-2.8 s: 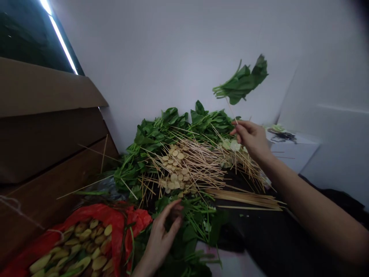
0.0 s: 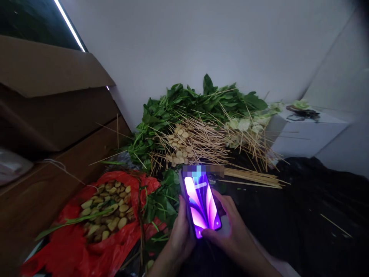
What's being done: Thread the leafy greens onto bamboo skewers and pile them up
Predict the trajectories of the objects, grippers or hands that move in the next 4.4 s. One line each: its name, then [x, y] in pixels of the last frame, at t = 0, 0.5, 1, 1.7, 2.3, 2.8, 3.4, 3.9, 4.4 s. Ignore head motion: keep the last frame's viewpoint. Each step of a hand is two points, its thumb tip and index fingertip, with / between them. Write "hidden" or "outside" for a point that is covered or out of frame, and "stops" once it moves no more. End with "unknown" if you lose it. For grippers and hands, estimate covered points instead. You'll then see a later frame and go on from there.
black smartphone: [201, 202] [205, 207] [202, 203] [202, 199] [199, 197] [202, 197] [236, 200] [283, 208] [280, 214]
left hand: [184, 195]/[208, 193] [188, 194]/[210, 193] [188, 193]/[206, 191] [188, 191]/[204, 188] [186, 188]/[204, 186] [188, 192]/[200, 185] [209, 197]/[208, 185] [203, 197]/[202, 186] [203, 198]/[201, 186]
right hand: [204, 229]/[210, 191] [207, 228]/[209, 182] [213, 189]/[205, 181] [205, 199]/[204, 179] [201, 210]/[209, 178] [200, 226]/[212, 186] [236, 218]/[252, 189] [279, 224]/[310, 205] [289, 234]/[306, 215]

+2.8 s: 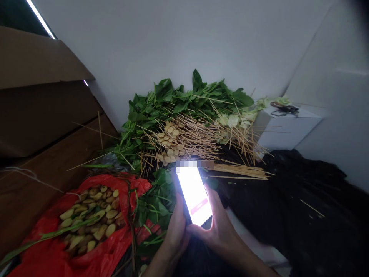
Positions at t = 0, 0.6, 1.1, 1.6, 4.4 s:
black smartphone: [194, 195] [227, 195] [269, 198] [266, 205] [210, 203]
left hand: [180, 192]/[192, 184] [201, 195]/[200, 182] [195, 195]/[194, 184] [195, 197]/[193, 184] [193, 189]/[209, 188]
right hand: [193, 225]/[204, 183] [228, 213]/[242, 183] [267, 213]/[292, 193] [275, 222]/[289, 203] [213, 232]/[240, 204]

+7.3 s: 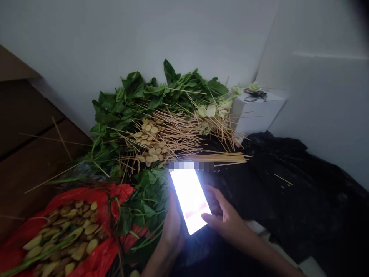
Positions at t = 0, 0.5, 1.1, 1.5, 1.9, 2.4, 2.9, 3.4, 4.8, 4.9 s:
black smartphone: [191, 199] [212, 194] [253, 184] [252, 184] [256, 184] stops
green stem with broad leaf: hidden hidden hidden hidden hidden hidden hidden [164, 185] [153, 173] [156, 173]
right hand: [202, 213]/[204, 187] [214, 214]/[230, 184] [255, 198]/[272, 178] [254, 198]/[269, 177] [228, 204]/[229, 186] [186, 168]/[184, 169] [191, 173]/[190, 176] [181, 169]/[182, 163] [200, 162]/[199, 163] [202, 164]/[200, 164]

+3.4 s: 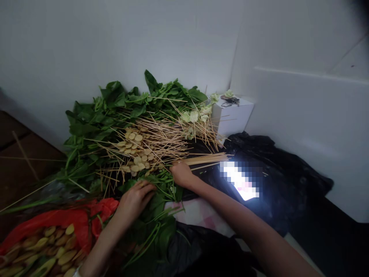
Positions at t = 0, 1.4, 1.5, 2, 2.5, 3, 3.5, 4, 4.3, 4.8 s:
thin bamboo skewer: hidden hidden hidden hidden [195, 163] [190, 171] [172, 180] [180, 178] stops
green stem with broad leaf: [152, 194] [139, 183] [142, 182] [144, 182] [144, 181] [146, 181] [142, 195] [143, 201] stops
left hand: [153, 192]/[157, 191] [120, 193]/[121, 183] [124, 192]/[125, 182] [133, 189]/[133, 179] [131, 189]/[130, 180] [137, 188]/[137, 181] [137, 188]/[138, 181] [136, 189]/[138, 184] [134, 187]/[138, 183] [137, 188]/[139, 184]
right hand: [169, 175]/[170, 169] [187, 166]/[186, 167] [189, 168]/[187, 168] [189, 169]/[187, 167] [184, 166]/[180, 163] [173, 173]/[169, 172] [159, 185]/[154, 182] [162, 186]/[153, 183] stops

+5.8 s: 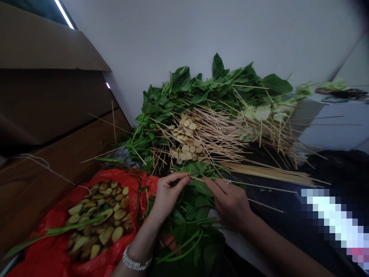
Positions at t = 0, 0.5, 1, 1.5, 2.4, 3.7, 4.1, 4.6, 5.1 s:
thin bamboo skewer: [240, 184] [239, 184] [241, 184] [271, 165] [283, 157] [242, 185] stops
green stem with broad leaf: [193, 194] [194, 196] [198, 201] [241, 187] [247, 167] [189, 209] stops
green leafy sprig: hidden hidden hidden hidden [217, 200] [188, 189] stops
left hand: [191, 178]/[191, 175] [191, 180]/[188, 178] [199, 186]/[198, 184] [190, 177]/[194, 175] [219, 208]/[225, 211] [191, 179]/[187, 175] stops
right hand: [216, 187]/[203, 179] [215, 189]/[203, 181] [211, 191]/[201, 184] [258, 156]/[251, 150] [278, 147]/[267, 143] [216, 186]/[204, 181] stops

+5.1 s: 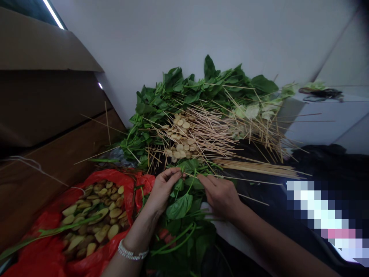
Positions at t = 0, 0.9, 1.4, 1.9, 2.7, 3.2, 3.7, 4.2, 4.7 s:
thin bamboo skewer: [231, 178] [231, 178] [231, 178] [231, 179] [231, 179] [232, 179] [244, 167] [243, 163] [238, 165]
green stem with broad leaf: [180, 205] [179, 207] [180, 204] [179, 205] [179, 207] [178, 209] [214, 181] [211, 175] [199, 173]
green leafy sprig: [179, 185] [180, 188] [179, 186] [179, 187] [179, 188] [182, 191] [208, 159] [209, 155] [204, 157]
left hand: [184, 173]/[182, 172] [187, 176]/[184, 176] [183, 173]/[183, 171] [184, 174]/[181, 172] [185, 175]/[182, 173] [189, 178]/[186, 177] [188, 178]/[185, 182] [189, 236]/[189, 228] [192, 199]/[191, 202]
right hand: [207, 184]/[197, 177] [207, 186]/[196, 179] [208, 185]/[198, 178] [207, 186]/[197, 178] [207, 186]/[196, 179] [206, 188]/[195, 181] [230, 159]/[224, 156] [234, 156]/[228, 154] [230, 158]/[224, 156]

